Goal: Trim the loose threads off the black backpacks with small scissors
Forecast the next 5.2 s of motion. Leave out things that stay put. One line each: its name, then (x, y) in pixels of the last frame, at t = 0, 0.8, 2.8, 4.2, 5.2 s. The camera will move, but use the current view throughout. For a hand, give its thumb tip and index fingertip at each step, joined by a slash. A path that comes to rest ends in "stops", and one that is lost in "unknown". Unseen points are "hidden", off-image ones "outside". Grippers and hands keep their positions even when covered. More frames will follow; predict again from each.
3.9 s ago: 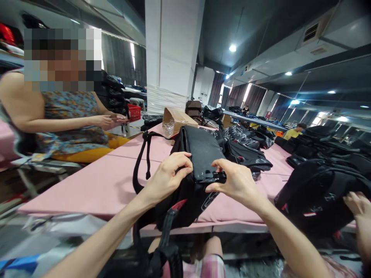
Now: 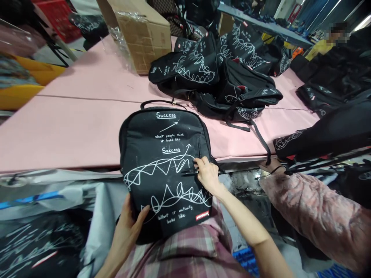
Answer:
black backpack with white scribbles: (167, 171) (170, 164) (173, 159) (175, 182) (174, 182)
small black scissors: (192, 171) (228, 149) hidden hidden (219, 138)
left hand: (145, 204)/(132, 189) (199, 169)/(195, 152) unknown
right hand: (199, 168)/(193, 162) (224, 150)/(225, 147) (203, 135)/(203, 129) (202, 224)/(193, 228) (223, 139)/(224, 137)

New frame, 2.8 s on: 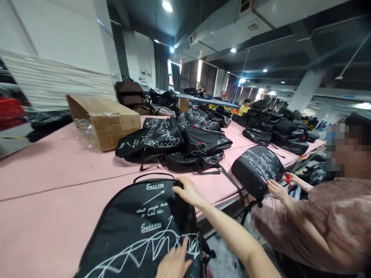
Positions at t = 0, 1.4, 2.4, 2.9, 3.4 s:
black backpack with white scribbles: (145, 232) (147, 267) (146, 272) (144, 269) (150, 273)
small black scissors: hidden hidden (193, 190) (199, 189) (143, 218)
right hand: (174, 192)/(174, 186) outside (196, 188)/(197, 186) (196, 185)/(197, 190) (137, 229)/(137, 221)

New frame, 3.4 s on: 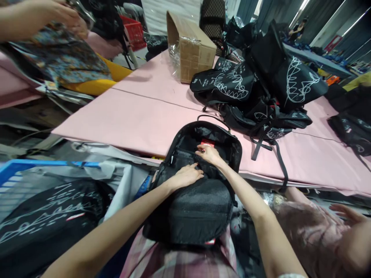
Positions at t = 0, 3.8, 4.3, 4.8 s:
black backpack with white scribbles: (197, 185) hidden (211, 173) (207, 179)
small black scissors: (201, 149) hidden hidden (194, 230)

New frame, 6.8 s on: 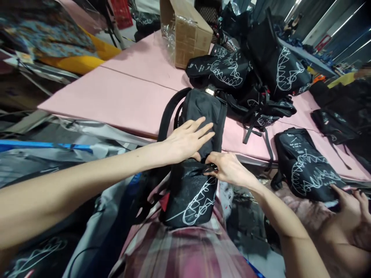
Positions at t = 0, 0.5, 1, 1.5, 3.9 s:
black backpack with white scribbles: (194, 158) (191, 165) (195, 158) (198, 153) (202, 156)
small black scissors: (211, 168) (217, 174) (215, 189) hidden (233, 177)
left hand: (201, 154)/(214, 134) (204, 146)/(216, 134) (197, 173)/(195, 200) (194, 189)/(186, 194) unknown
right hand: (204, 174)/(207, 168) (200, 179)/(210, 180) (205, 182)/(207, 184) (205, 194)/(197, 190) (223, 173)/(224, 162)

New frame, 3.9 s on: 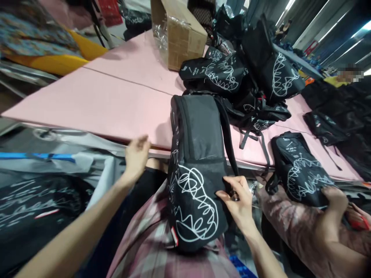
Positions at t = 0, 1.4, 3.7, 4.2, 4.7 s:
black backpack with white scribbles: (198, 170) (192, 176) (203, 164) (199, 176) (214, 172)
small black scissors: (232, 192) (217, 196) (229, 196) (227, 196) (251, 239)
right hand: (221, 188)/(222, 177) (205, 198)/(209, 194) (220, 189)/(215, 187) (218, 189)/(213, 187) (226, 217)/(221, 219)

